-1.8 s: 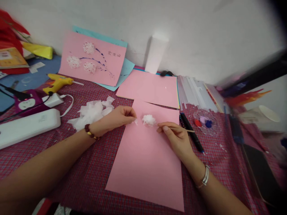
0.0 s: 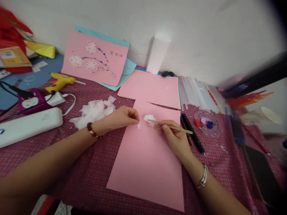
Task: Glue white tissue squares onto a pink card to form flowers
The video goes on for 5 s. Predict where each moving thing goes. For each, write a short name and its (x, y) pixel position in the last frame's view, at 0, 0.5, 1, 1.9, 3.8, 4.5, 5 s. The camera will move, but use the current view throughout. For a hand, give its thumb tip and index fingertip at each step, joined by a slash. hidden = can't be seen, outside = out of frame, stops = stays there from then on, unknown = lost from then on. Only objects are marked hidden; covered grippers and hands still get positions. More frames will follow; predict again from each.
flat wooden stick: (171, 127) (175, 127) (169, 130) (176, 126) (179, 126) (181, 124) (178, 103)
white tissue square: (139, 125) (148, 124) (147, 118) hidden hidden hidden hidden
white tissue square: hidden hidden hidden hidden (113, 97) (143, 119) (142, 118)
left hand: (139, 123)/(139, 124) (148, 121)/(148, 122) (146, 114)/(147, 115) (110, 91)/(109, 95) (109, 99)/(107, 99) (142, 123)/(146, 118) (139, 122)/(145, 115)
right hand: (163, 125)/(159, 123) (167, 125)/(163, 125) (161, 128)/(156, 128) (170, 126)/(165, 126) (172, 124)/(167, 126) (173, 120)/(167, 120) (173, 102)/(168, 106)

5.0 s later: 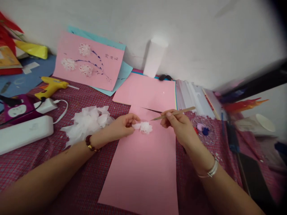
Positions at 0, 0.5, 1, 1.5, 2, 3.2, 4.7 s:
flat wooden stick: (173, 113) (161, 111) (170, 120) (170, 121) (166, 118) (171, 116) (162, 144)
white tissue square: (137, 126) (137, 124) (136, 124) (137, 124) (137, 124) (137, 123) (133, 117)
left hand: (134, 131)/(141, 122) (134, 129)/(140, 122) (135, 129)/(141, 122) (135, 129)/(141, 122) (135, 128)/(141, 122) (135, 129)/(140, 120) (134, 117)/(132, 117)
right hand: (169, 112)/(164, 116) (156, 110)/(153, 116) (163, 121)/(158, 125) (161, 121)/(156, 124) (158, 119)/(155, 125) (167, 116)/(162, 118) (151, 141)/(145, 140)

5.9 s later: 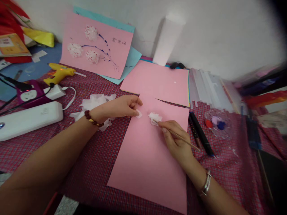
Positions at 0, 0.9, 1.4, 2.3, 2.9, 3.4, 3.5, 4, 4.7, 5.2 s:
flat wooden stick: (177, 135) (179, 138) (169, 141) (178, 140) (180, 133) (163, 139) (162, 139) (162, 140) (178, 133) (183, 134)
white tissue square: (139, 114) (150, 121) (151, 118) hidden hidden hidden hidden hidden hidden hidden
white tissue square: hidden hidden hidden hidden (148, 120) (137, 128) (137, 127) (138, 127) (142, 124) (147, 120)
left hand: (139, 115)/(142, 108) (147, 117)/(151, 119) (149, 115)/(151, 116) (119, 104)/(116, 104) (150, 117)/(148, 119) (137, 124)/(148, 124) (136, 123)/(150, 121) (137, 122)/(151, 120) (141, 122)/(150, 121) (142, 120)/(150, 125)
right hand: (163, 129)/(157, 125) (164, 132)/(158, 128) (160, 134)/(153, 129) (164, 135)/(159, 131) (166, 128)/(161, 126) (159, 135)/(151, 129) (158, 135)/(150, 129) (157, 135)/(151, 130) (165, 128)/(160, 126) (169, 127)/(163, 123)

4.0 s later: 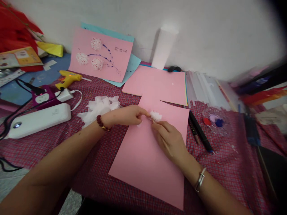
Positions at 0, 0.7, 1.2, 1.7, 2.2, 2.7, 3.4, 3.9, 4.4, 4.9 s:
flat wooden stick: (161, 136) (176, 128) (180, 129) (173, 132) (166, 133) (177, 129) (188, 127) (180, 128) (183, 125) (182, 127)
white tissue square: (139, 125) (143, 122) (148, 118) (143, 111) (140, 116) (144, 116) (149, 118) (145, 119) (154, 121) (149, 120)
left hand: (138, 120)/(151, 118) (142, 120)/(150, 119) (142, 118)/(150, 123) (144, 109)/(146, 106) (141, 115)/(144, 113) (144, 114)/(146, 114) (142, 118)/(149, 121) (142, 117)/(144, 118) (151, 120)/(153, 122) (144, 119)/(147, 121)
right hand: (157, 132)/(151, 127) (164, 124)/(159, 123) (168, 123)/(162, 120) (161, 127)/(155, 125) (159, 128)/(152, 123) (166, 124)/(160, 122) (176, 122)/(170, 121) (167, 123)/(162, 123) (171, 121)/(166, 120) (169, 122)/(164, 124)

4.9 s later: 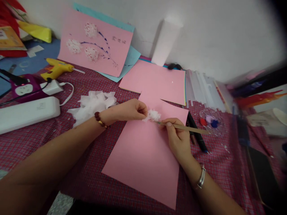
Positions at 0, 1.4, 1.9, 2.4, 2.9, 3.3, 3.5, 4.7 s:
flat wooden stick: (181, 127) (174, 129) (185, 128) (185, 129) (180, 130) (175, 130) (176, 127) (171, 132)
white tissue square: hidden hidden hidden hidden (148, 109) (147, 115) (143, 118) (149, 115)
left hand: (142, 118)/(144, 120) (131, 79)/(132, 72) (107, 89)/(106, 91) (109, 96)/(109, 96) (148, 109)/(145, 110) (148, 114)/(145, 113) (142, 118)/(143, 118) (148, 109)/(149, 112)
right hand: (168, 122)/(163, 123) (162, 124)/(157, 122) (170, 123)/(165, 124) (170, 123)/(164, 124) (169, 125)/(163, 127) (162, 124)/(156, 124) (165, 122)/(160, 120) (160, 126)/(154, 123)

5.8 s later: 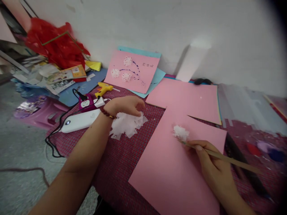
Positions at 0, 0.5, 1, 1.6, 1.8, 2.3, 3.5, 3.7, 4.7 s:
flat wooden stick: (216, 155) (217, 156) (209, 156) (209, 151) (215, 158) (200, 156) (214, 160) stops
white tissue square: hidden hidden (176, 125) (176, 134) (176, 134) (177, 131) hidden hidden hidden
left hand: (138, 114)/(142, 112) (144, 118)/(143, 119) (173, 124)/(170, 123) (169, 131)/(174, 136) (170, 130)/(174, 134) (174, 127)/(177, 130) (135, 112)/(139, 113) (133, 108)/(133, 110) (134, 106)/(131, 107)
right hand: (196, 146)/(190, 146) (195, 146)/(187, 145) (191, 146)/(184, 145) (194, 142)/(187, 138) (196, 146)/(188, 145) (188, 147)/(179, 141) (193, 149)/(186, 147) stops

